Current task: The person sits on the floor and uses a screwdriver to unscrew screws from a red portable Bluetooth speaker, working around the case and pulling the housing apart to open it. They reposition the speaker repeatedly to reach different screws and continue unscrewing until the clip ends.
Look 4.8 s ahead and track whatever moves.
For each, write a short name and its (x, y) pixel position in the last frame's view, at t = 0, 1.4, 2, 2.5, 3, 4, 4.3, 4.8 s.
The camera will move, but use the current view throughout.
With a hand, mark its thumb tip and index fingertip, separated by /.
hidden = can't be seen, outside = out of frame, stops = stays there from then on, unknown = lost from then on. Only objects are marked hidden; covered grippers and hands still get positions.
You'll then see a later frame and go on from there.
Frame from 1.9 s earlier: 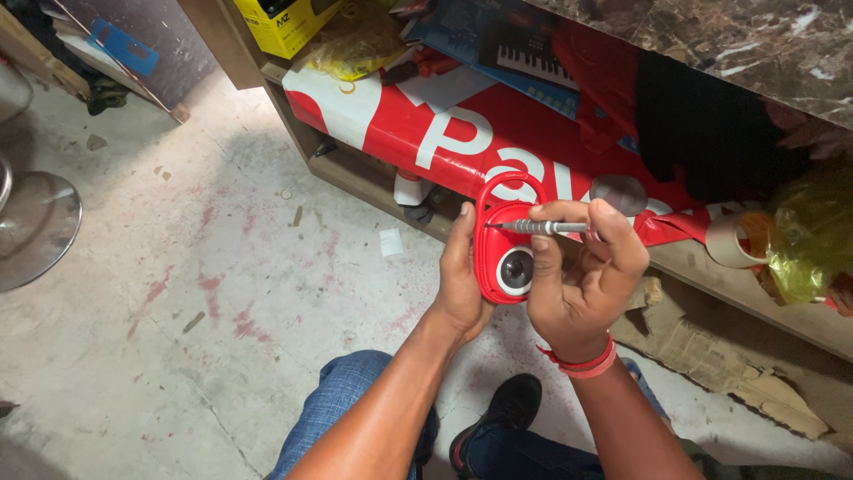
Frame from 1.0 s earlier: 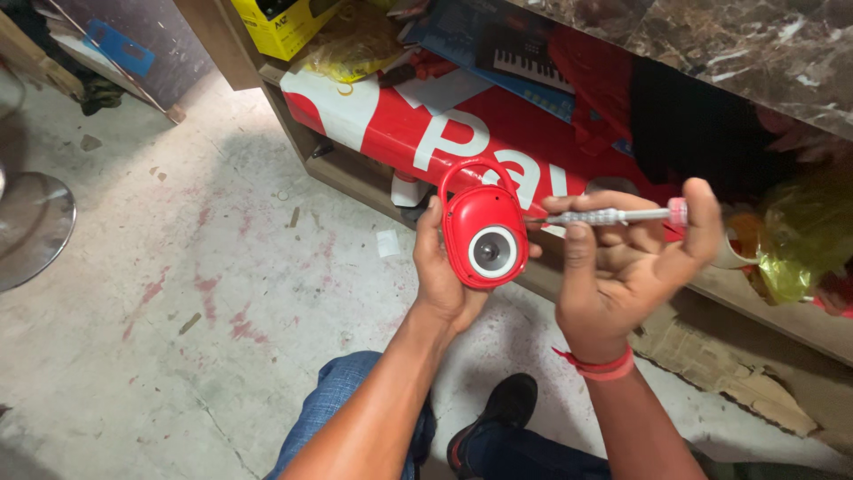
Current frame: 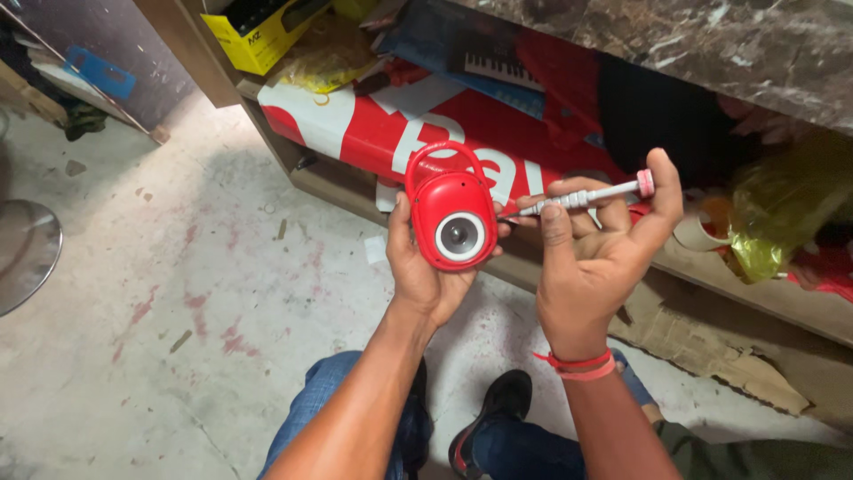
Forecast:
red portable speaker: (453, 217) (491, 222) (496, 233) (495, 236) (496, 235) (508, 246) stops
silver screwdriver with pink cap: (580, 199) (541, 229) (536, 238) stops
left hand: (393, 193)/(479, 188) (502, 247)/(489, 185) (501, 259)/(502, 201) (502, 261)/(503, 204) (504, 265)/(507, 206) (509, 279)/(520, 222) stops
right hand: (549, 210)/(652, 169) (510, 232)/(513, 202) (521, 243)/(522, 206) (521, 245)/(523, 210) (522, 247)/(524, 210) (529, 259)/(520, 197) stops

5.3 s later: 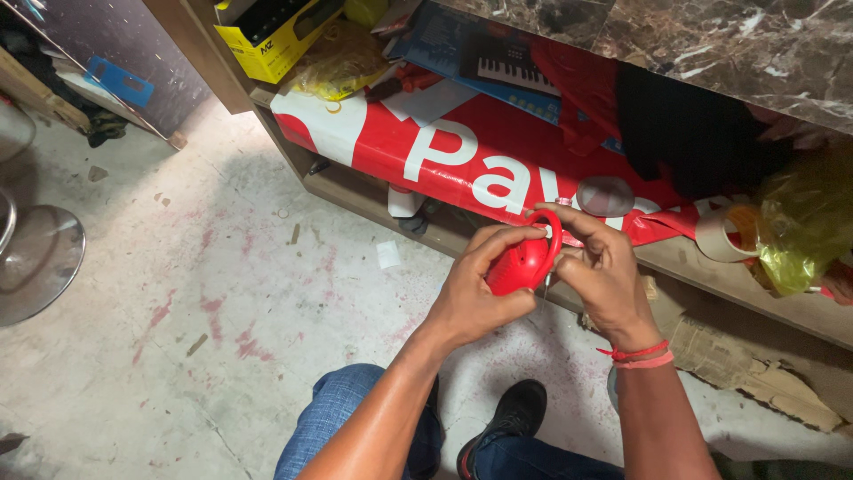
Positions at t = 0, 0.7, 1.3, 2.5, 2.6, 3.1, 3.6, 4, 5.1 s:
red portable speaker: (522, 261) (518, 246) (522, 242) (540, 240) (536, 244) (533, 258) (531, 265) stops
left hand: (526, 297)/(539, 233) (534, 277)/(504, 209) (523, 265)/(495, 214) (520, 261)/(501, 215) (519, 267)/(507, 224) (524, 275)/(516, 226) (527, 287)/(517, 237) (514, 273)/(518, 227) (526, 289)/(510, 226)
right hand: (561, 261)/(538, 212) (558, 235)/(544, 207) (564, 222)/(560, 217) (542, 250)/(542, 210) (540, 252)/(536, 215) (534, 261)/(527, 224) (532, 290)/(529, 228) (524, 300)/(526, 231) (536, 307)/(519, 238)

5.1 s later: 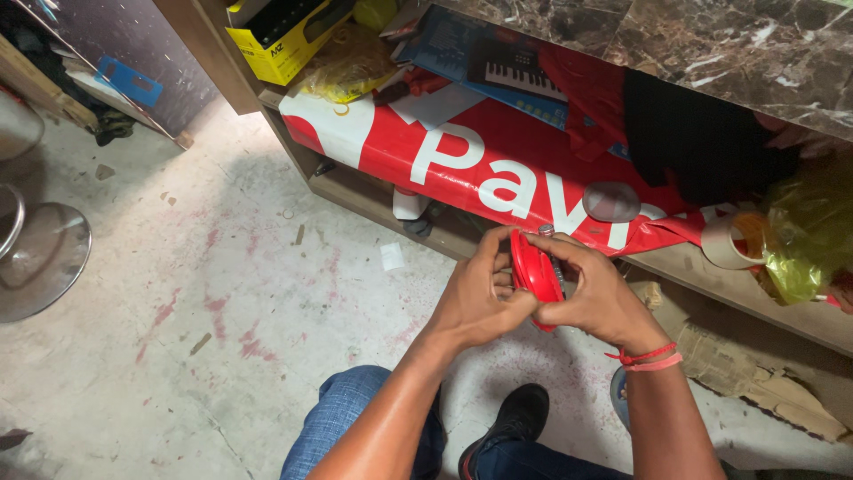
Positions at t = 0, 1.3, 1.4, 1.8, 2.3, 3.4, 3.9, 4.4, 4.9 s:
red portable speaker: (537, 275) (544, 255) (540, 255) (528, 241) (527, 232) (520, 238) (532, 249) stops
silver screwdriver with pink cap: (557, 269) (564, 250) (560, 252) (556, 237) (564, 257) (565, 256) (575, 283) (567, 261) (573, 280)
left hand: (532, 293)/(517, 230) (534, 271)/(528, 232) (534, 270)/(535, 238) (535, 267)/(534, 249) (532, 268)/(530, 252) (530, 272)/(526, 259) (537, 288)/(538, 268) stops
right hand: (541, 311)/(525, 242) (533, 289)/(546, 215) (532, 287)/(546, 217) (538, 272)/(549, 215) (544, 258)/(545, 241) (546, 249)/(542, 246) (557, 250)/(549, 250) (544, 262)/(545, 266) (560, 248)/(552, 247)

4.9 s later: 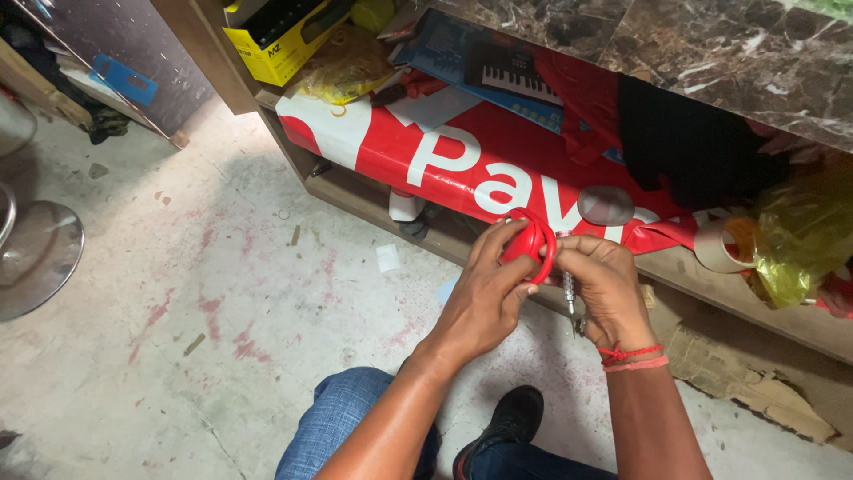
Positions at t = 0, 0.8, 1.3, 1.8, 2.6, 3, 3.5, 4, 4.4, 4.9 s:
red portable speaker: (528, 245) (523, 225) (528, 221) (516, 228) (508, 231) (512, 232) (519, 240) stops
silver screwdriver with pink cap: (568, 283) (556, 272) (565, 276) (556, 265) (545, 268) (546, 267) (551, 276) (553, 272) (553, 261) (556, 262)
left hand: (532, 289)/(534, 270) (526, 280)/(523, 258) (529, 284)/(529, 264) (529, 284)/(522, 264) (522, 285)/(511, 265) (517, 276)/(509, 258) (528, 281)/(526, 262) (529, 277)/(519, 269) stops
right hand: (555, 250)/(547, 249) (540, 257)/(534, 245) (546, 260)/(541, 252) (527, 266)/(533, 266) (513, 273)/(525, 271) (516, 269)/(527, 269) (540, 252)/(531, 252) (533, 261)/(529, 255) (529, 261)/(528, 261) (534, 265)/(531, 265)

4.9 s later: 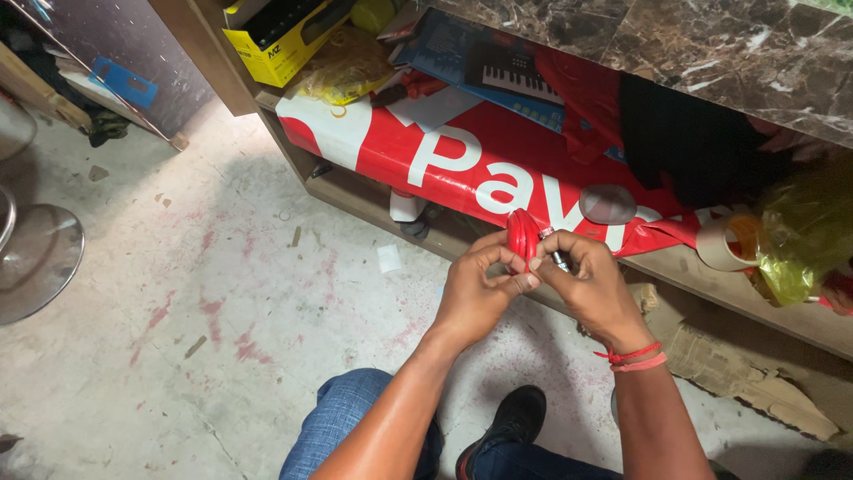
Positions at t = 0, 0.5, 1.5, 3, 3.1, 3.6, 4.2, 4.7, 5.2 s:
red portable speaker: (522, 239) (527, 248) (521, 258) (522, 252) stops
silver screwdriver with pink cap: (558, 261) (569, 270) (554, 280) (555, 280) (557, 281) (559, 273) (558, 267) (560, 274) (559, 281)
left hand: (533, 280)/(525, 273) (540, 281)/(533, 273) (527, 285)/(517, 273) (529, 276)/(517, 266) (528, 277)/(517, 265) (526, 277)/(513, 264) (525, 277)/(512, 261) (522, 273)/(516, 256) (526, 275)/(522, 250)
right hand: (536, 265)/(533, 264) (548, 253)/(542, 250) (534, 274)/(526, 266) (527, 269)/(528, 269) (528, 268)/(530, 270) (532, 265)/(527, 263) (532, 271)/(534, 267) (536, 260)/(533, 257) (543, 249)/(538, 247)

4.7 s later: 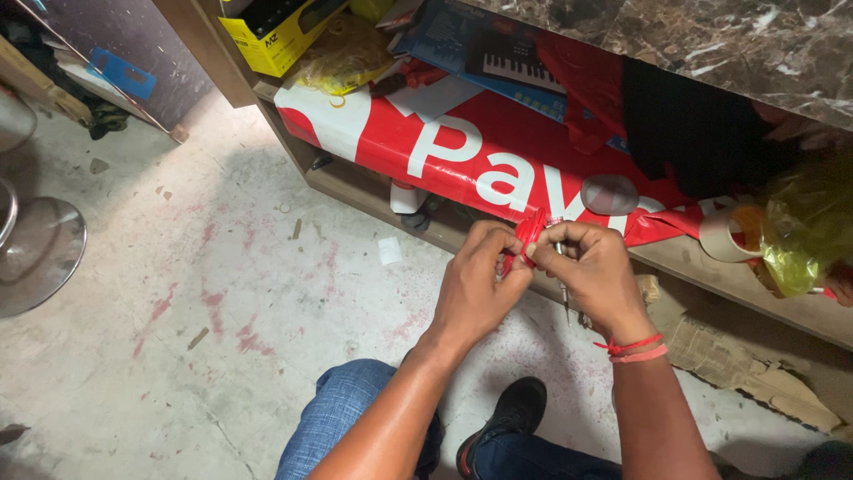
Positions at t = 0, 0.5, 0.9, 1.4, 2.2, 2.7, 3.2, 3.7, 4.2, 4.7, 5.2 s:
red portable speaker: (528, 239) (525, 242) (536, 238) (530, 243) (518, 246) (510, 244) (494, 228) (507, 231) stops
silver screwdriver with pink cap: (561, 265) (560, 272) (584, 258) (587, 256) (566, 263) (548, 259) (558, 250) (557, 249) (621, 203) (611, 213) (603, 228)
left hand: (522, 265)/(516, 247) (526, 266)/(522, 241) (522, 262)/(504, 217) (522, 251)/(500, 220) (549, 285)/(497, 228) (534, 278)/(490, 207) (527, 257)/(483, 199) (542, 265)/(501, 212) (539, 263)/(503, 209) (542, 265)/(510, 214) (542, 269)/(507, 220)
right hand: (536, 252)/(533, 248) (544, 240)/(539, 238) (574, 230)/(563, 230) (593, 220)/(577, 221) (554, 226)/(550, 217) (542, 242)/(536, 212) (560, 222)/(547, 208) (541, 242)/(539, 220) (596, 210)/(661, 161) (571, 218)/(628, 186) (560, 227)/(598, 203)

